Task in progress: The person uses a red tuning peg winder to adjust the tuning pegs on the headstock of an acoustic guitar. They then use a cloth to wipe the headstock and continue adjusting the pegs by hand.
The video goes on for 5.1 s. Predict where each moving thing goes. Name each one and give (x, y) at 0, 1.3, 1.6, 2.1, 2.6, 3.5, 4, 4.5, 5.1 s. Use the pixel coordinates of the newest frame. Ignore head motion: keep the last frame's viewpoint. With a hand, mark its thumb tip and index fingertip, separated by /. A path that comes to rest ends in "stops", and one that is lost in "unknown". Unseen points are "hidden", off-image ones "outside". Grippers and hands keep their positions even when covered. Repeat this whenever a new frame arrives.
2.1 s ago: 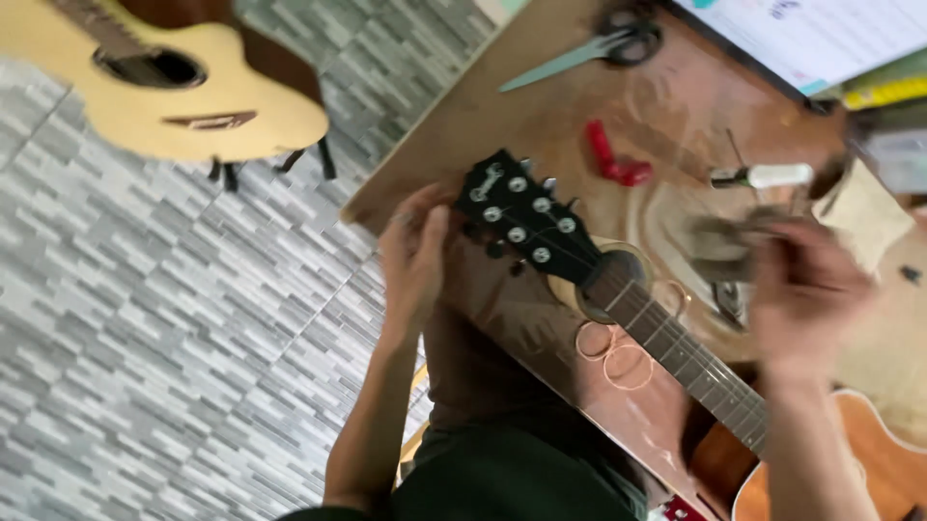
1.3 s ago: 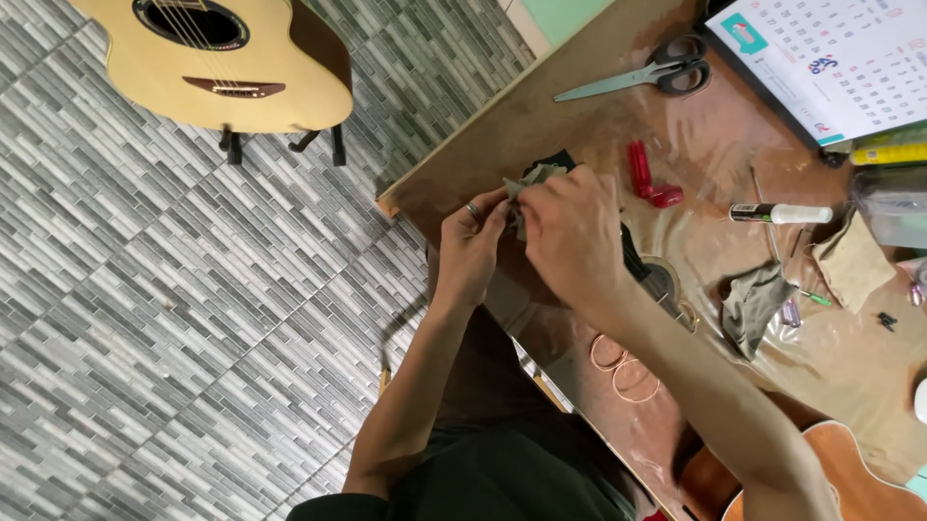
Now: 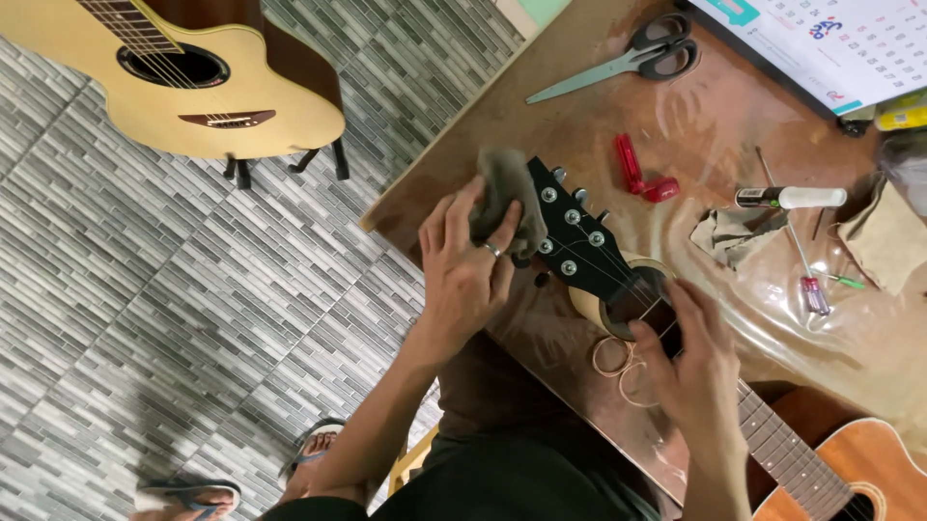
gray-green wiping cloth: (508, 198) (476, 195) (528, 197) (547, 303) (549, 252) (563, 214) (563, 212) (563, 210) (567, 216)
left hand: (504, 243)/(521, 205) (487, 224)/(492, 219) (516, 241)/(524, 212) (549, 330)/(547, 335) (490, 216)/(488, 190) (542, 223)/(531, 214) (561, 206)/(564, 190) (530, 216)/(527, 210) (537, 197)/(532, 204)
right hand: (639, 330)/(668, 284) (626, 321)/(668, 293) (628, 321)/(673, 294) (601, 372)/(655, 332) (531, 252)/(540, 244) (580, 231)/(575, 217) (577, 227)/(574, 227) (580, 229)/(571, 222) (586, 230)/(576, 222)

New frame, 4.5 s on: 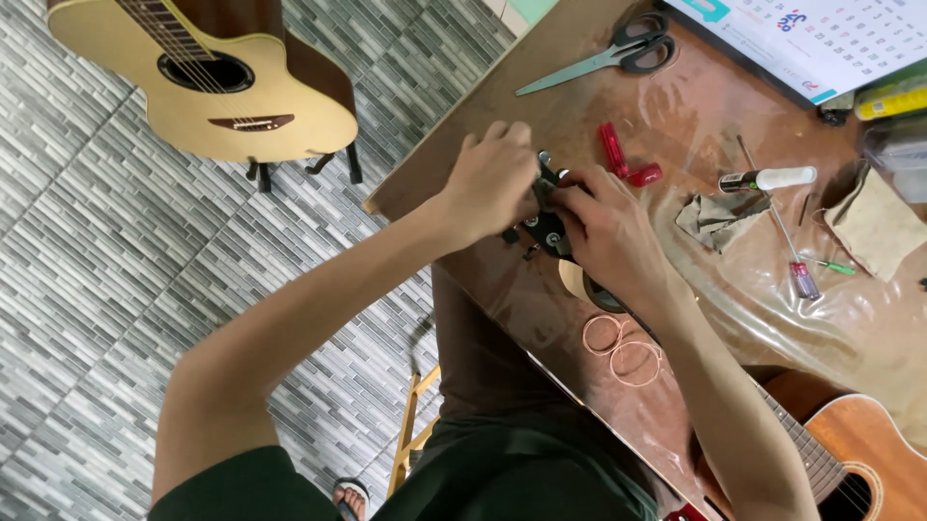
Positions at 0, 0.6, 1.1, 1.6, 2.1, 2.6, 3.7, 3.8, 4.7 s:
gray-green wiping cloth: (543, 187) (547, 193) (594, 225) hidden hidden hidden hidden hidden hidden
left hand: (517, 197)/(513, 192) (517, 173)/(514, 181) (505, 202)/(509, 183) (494, 204)/(489, 190) (498, 195)/(493, 188) (509, 188)/(504, 183) (518, 198)/(517, 187) (505, 197)/(511, 182) (508, 191)/(504, 198)
right hand: (559, 204)/(550, 197) (564, 205)/(555, 198) (604, 214)/(591, 213) (523, 188)/(540, 195) (539, 204)/(538, 205) (539, 198)/(538, 214) (539, 213)/(542, 219) stops

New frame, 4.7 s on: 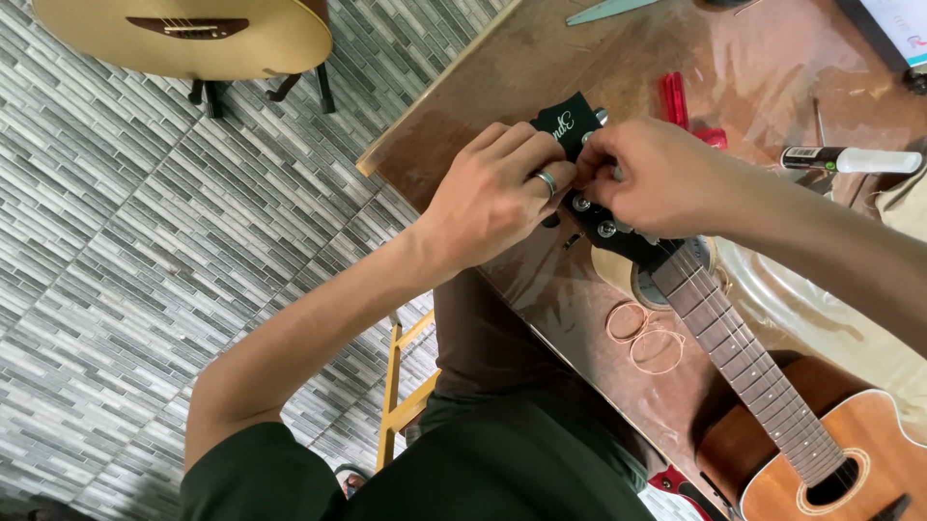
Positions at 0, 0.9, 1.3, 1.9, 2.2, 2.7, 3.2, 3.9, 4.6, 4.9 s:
gray-green wiping cloth: hidden hidden hidden hidden hidden (552, 146) (559, 155) (635, 172) (734, 245) (769, 271)
left hand: (566, 169)/(559, 179) (574, 172)/(553, 185) (564, 172)/(554, 172) (553, 175)/(554, 167) (568, 185)/(556, 169) (565, 171)/(551, 169) (565, 162)/(554, 163) (559, 158)/(548, 157) (544, 141)/(527, 132) (480, 162)/(467, 147)
right hand: (587, 192)/(587, 195) (594, 189)/(601, 183) (599, 165)/(606, 167) (602, 163)/(591, 166) (576, 146)/(571, 151) (606, 185)/(580, 160) (585, 216)/(569, 221) (699, 263)/(694, 214) (628, 334)/(620, 344) (822, 383)/(843, 374)

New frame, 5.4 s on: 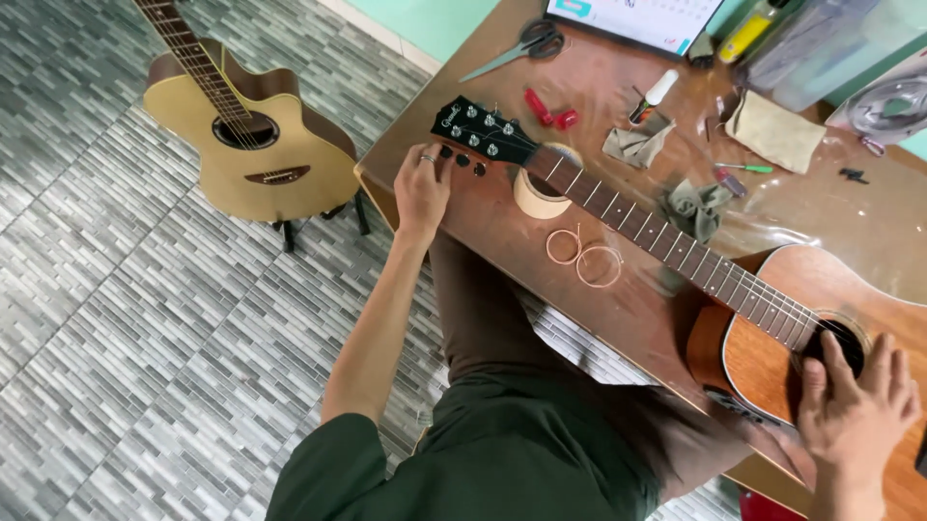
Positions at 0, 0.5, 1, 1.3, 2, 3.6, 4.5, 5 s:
left hand: (450, 159)/(440, 144) (440, 161)/(435, 175) (444, 153)/(445, 152) (447, 139)/(454, 146) (455, 148)/(443, 153) (391, 156)/(375, 145) (600, 248)/(620, 213) (599, 247)/(622, 214)
right hand: (810, 364)/(833, 331) (808, 361)/(831, 337) (846, 358)/(873, 345) (849, 356)/(864, 341) (842, 356)/(860, 340) (832, 377)/(879, 360) (836, 378)/(864, 370) (839, 382)/(847, 380)

